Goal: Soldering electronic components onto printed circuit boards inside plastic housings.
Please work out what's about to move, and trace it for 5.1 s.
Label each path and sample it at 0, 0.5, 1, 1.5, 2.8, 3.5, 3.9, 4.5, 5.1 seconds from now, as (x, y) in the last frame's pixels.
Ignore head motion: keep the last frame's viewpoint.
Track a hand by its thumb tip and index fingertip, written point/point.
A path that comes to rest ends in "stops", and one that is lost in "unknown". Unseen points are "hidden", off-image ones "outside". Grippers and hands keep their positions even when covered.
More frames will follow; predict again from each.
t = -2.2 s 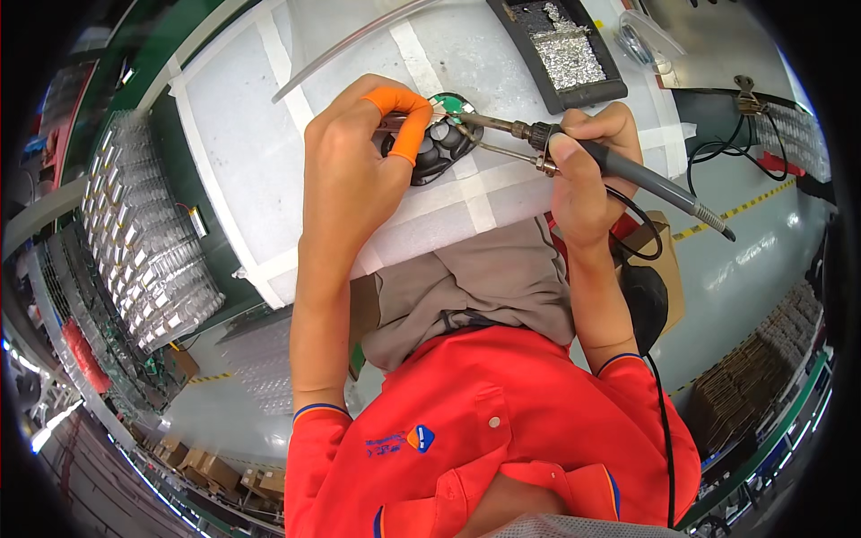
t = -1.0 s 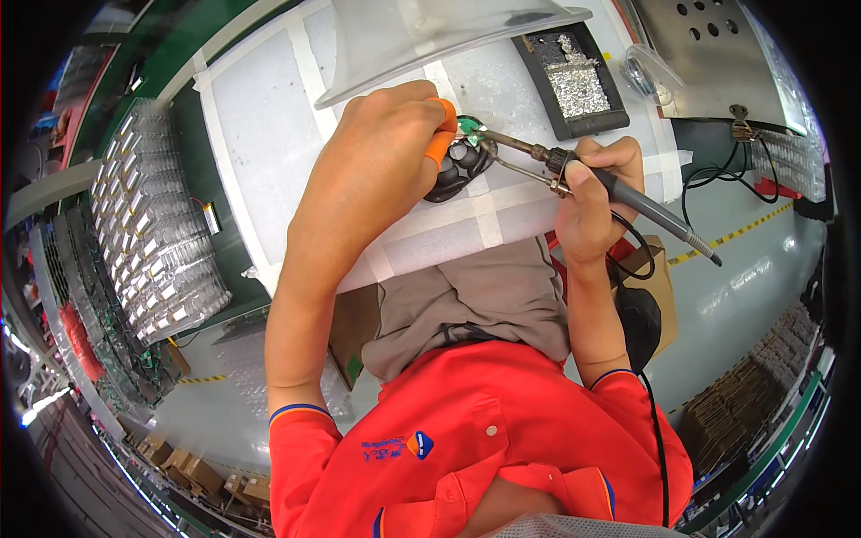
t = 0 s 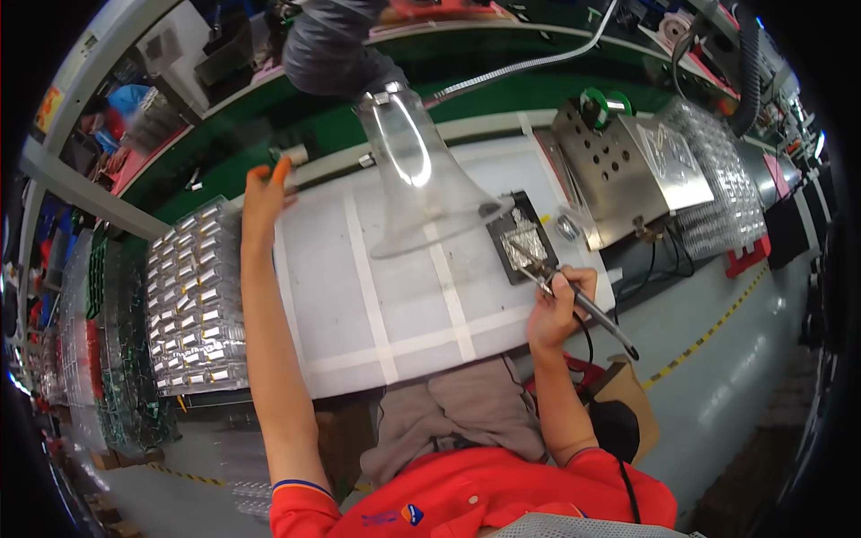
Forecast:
grey soldering iron with solder feed tube: (576, 295) (596, 299) (583, 258) (568, 239) (562, 249) (563, 249) (576, 237) stops
left hand: (286, 160)/(279, 169) (334, 161)/(318, 153) (336, 166)/(329, 162) (339, 171)/(334, 166) (342, 175)/(339, 169) stops
right hand: (562, 275)/(569, 279) (611, 302)/(600, 291) (577, 247)/(572, 239) (551, 224)/(548, 222) (540, 234)/(539, 230) (540, 232)/(539, 230) (550, 224)/(545, 224) (544, 223)/(540, 223) (560, 219)/(554, 219)

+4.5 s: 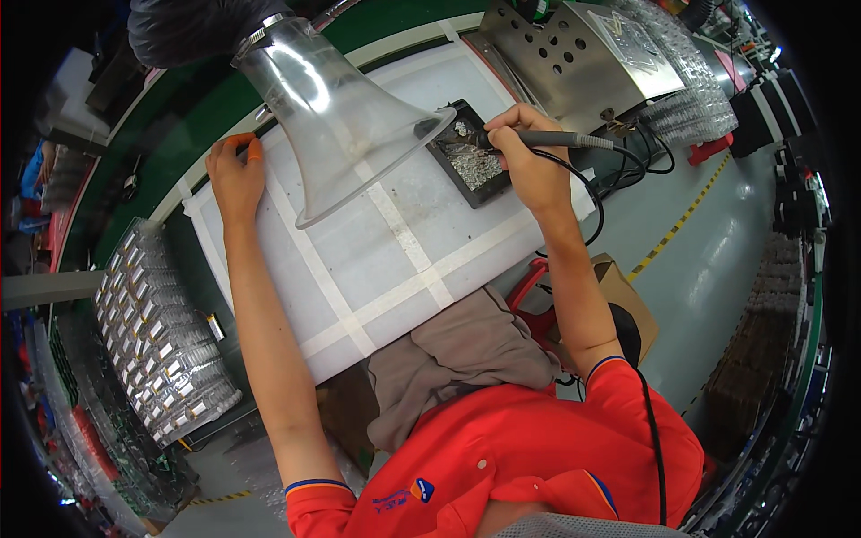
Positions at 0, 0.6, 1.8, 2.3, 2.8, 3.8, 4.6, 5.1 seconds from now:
grey soldering iron with solder feed tube: (531, 139) (540, 137) (551, 128) (553, 194) (537, 150) (578, 176) (588, 204) (589, 211)
right hand: (496, 131)/(491, 132) (514, 123)/(507, 125) (519, 121)/(511, 124) (568, 181)/(542, 179) (515, 132)/(498, 132) (601, 169)/(574, 157) (612, 201)/(585, 184) (614, 212)/(587, 191)

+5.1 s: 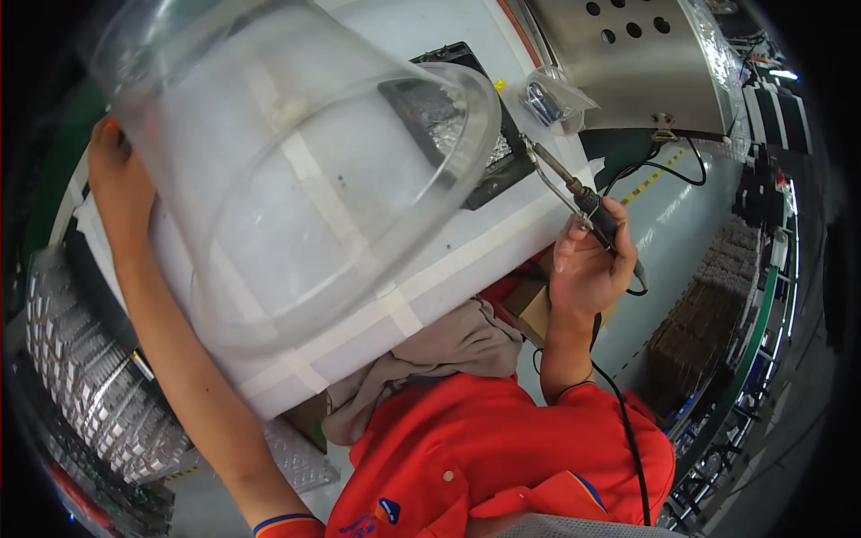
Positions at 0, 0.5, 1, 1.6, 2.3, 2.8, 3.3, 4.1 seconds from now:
grey soldering iron with solder feed tube: (600, 219) (601, 229) (607, 233) (564, 206) (565, 233) (572, 230) (577, 223) (319, 325)
black oval housing with green circuit board: hidden hidden hidden hidden hidden outside (195, 265) (257, 331)
left hand: (144, 116)/(130, 106) (142, 108)/(116, 112) (156, 115)/(128, 115) (156, 112)/(150, 103) unknown
right hand: (630, 228)/(603, 195) (631, 238)/(607, 206) (635, 242)/(610, 210) (569, 191)/(574, 191) (549, 214)/(555, 210) (558, 209)/(564, 205) (586, 218)/(583, 212) (291, 345)/(282, 290)

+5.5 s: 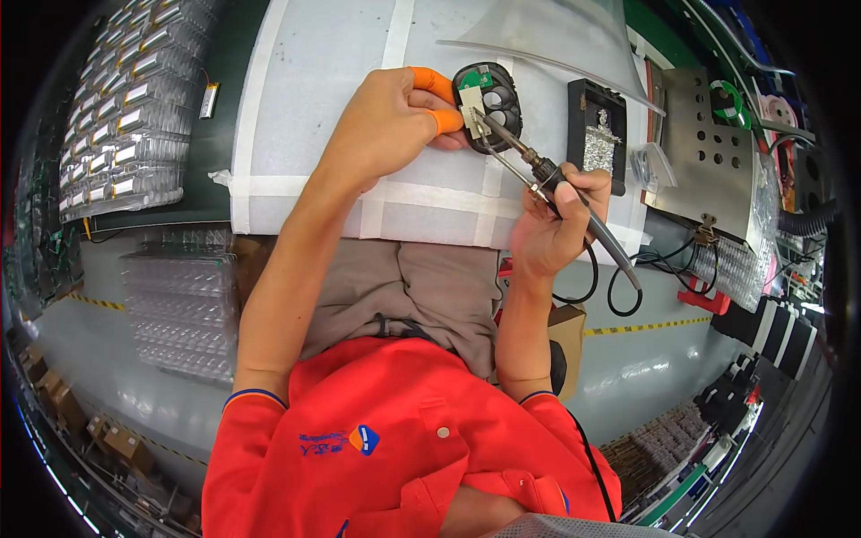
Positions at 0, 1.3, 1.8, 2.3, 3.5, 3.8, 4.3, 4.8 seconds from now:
grey soldering iron with solder feed tube: (565, 195) (669, 198) (668, 202) (572, 194) (568, 196) (566, 196) (568, 198) (574, 195)
black oval housing with green circuit board: (487, 106) (437, 115) (439, 113) (468, 110) (472, 109) (475, 111) (476, 108) (469, 118)
right hand: (565, 184)/(577, 184) (663, 173)/(669, 181) (666, 181)/(670, 189) (564, 179)/(574, 177) (561, 183)/(573, 181) (564, 186)/(576, 183) (573, 191)/(580, 187) (575, 185)/(580, 187)

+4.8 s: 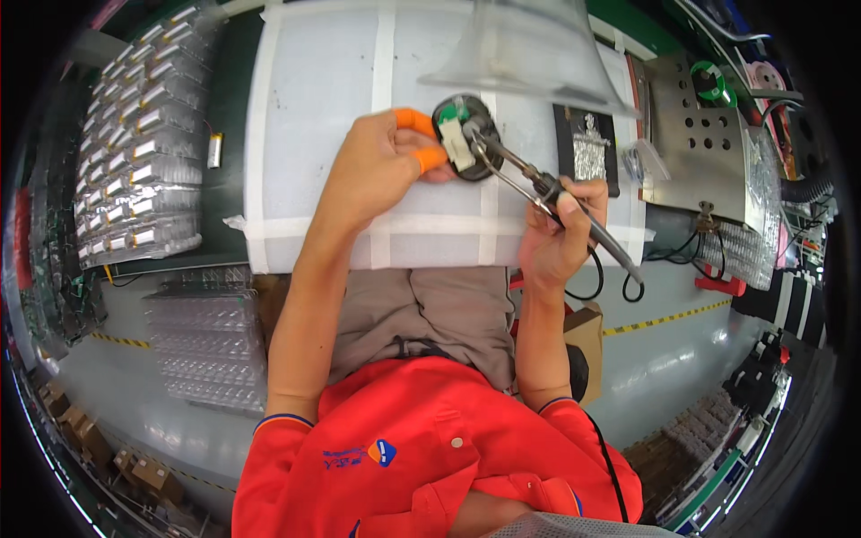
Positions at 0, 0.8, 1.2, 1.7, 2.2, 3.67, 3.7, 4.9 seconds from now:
grey soldering iron with solder feed tube: (568, 204) (574, 236) (571, 251) (578, 230) (625, 228) (643, 223) stops
black oval housing with green circuit board: (467, 136) outside outside outside outside outside outside outside
left hand: (437, 153)/(435, 138) outside outside outside outside outside outside outside
right hand: (567, 195)/(573, 196) (567, 222)/(571, 224) (555, 233)/(566, 230) (568, 208)/(578, 209) (622, 209)/(627, 212) (655, 225)/(647, 224) stops

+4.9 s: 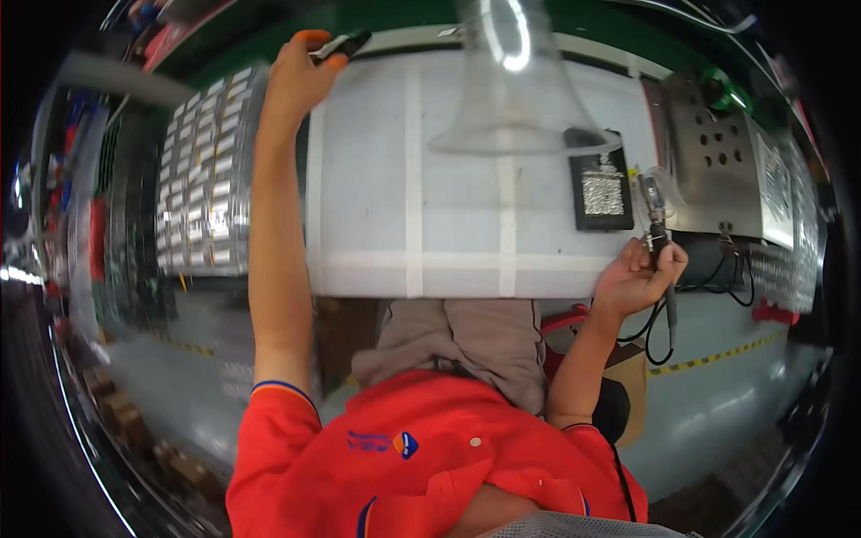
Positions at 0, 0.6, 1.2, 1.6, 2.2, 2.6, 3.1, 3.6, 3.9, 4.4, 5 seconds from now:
grey soldering iron with solder feed tube: (662, 253) (662, 247) (561, 262) (544, 243) (524, 229) (529, 225) (553, 225) stops
black oval housing with green circuit board: (342, 48) (446, 202) (446, 202) (446, 202) (446, 202) (446, 202) (446, 202) (456, 198) stops
small silver pouch battery with yellow tape: hidden hidden hidden hidden (458, 261) (450, 250) (423, 209) (435, 192) (440, 192) (442, 191) hidden
left hand: (340, 59)/(323, 43) (315, 200)/(300, 178) (297, 185)/(297, 163) (405, 239)/(401, 206) (480, 258)/(479, 251) (474, 251)/(472, 247) (447, 210)/(444, 205) (442, 190)/(440, 185) (444, 193)/(441, 188) (444, 195)/(441, 188) (444, 188)/(442, 180)
right hand: (672, 250)/(665, 251) (676, 248)/(669, 248) (557, 261)/(568, 250) (533, 242)/(541, 224) (492, 253)/(513, 210) (496, 245)/(519, 206) (523, 230)/(547, 205) (532, 220)/(550, 218) stops

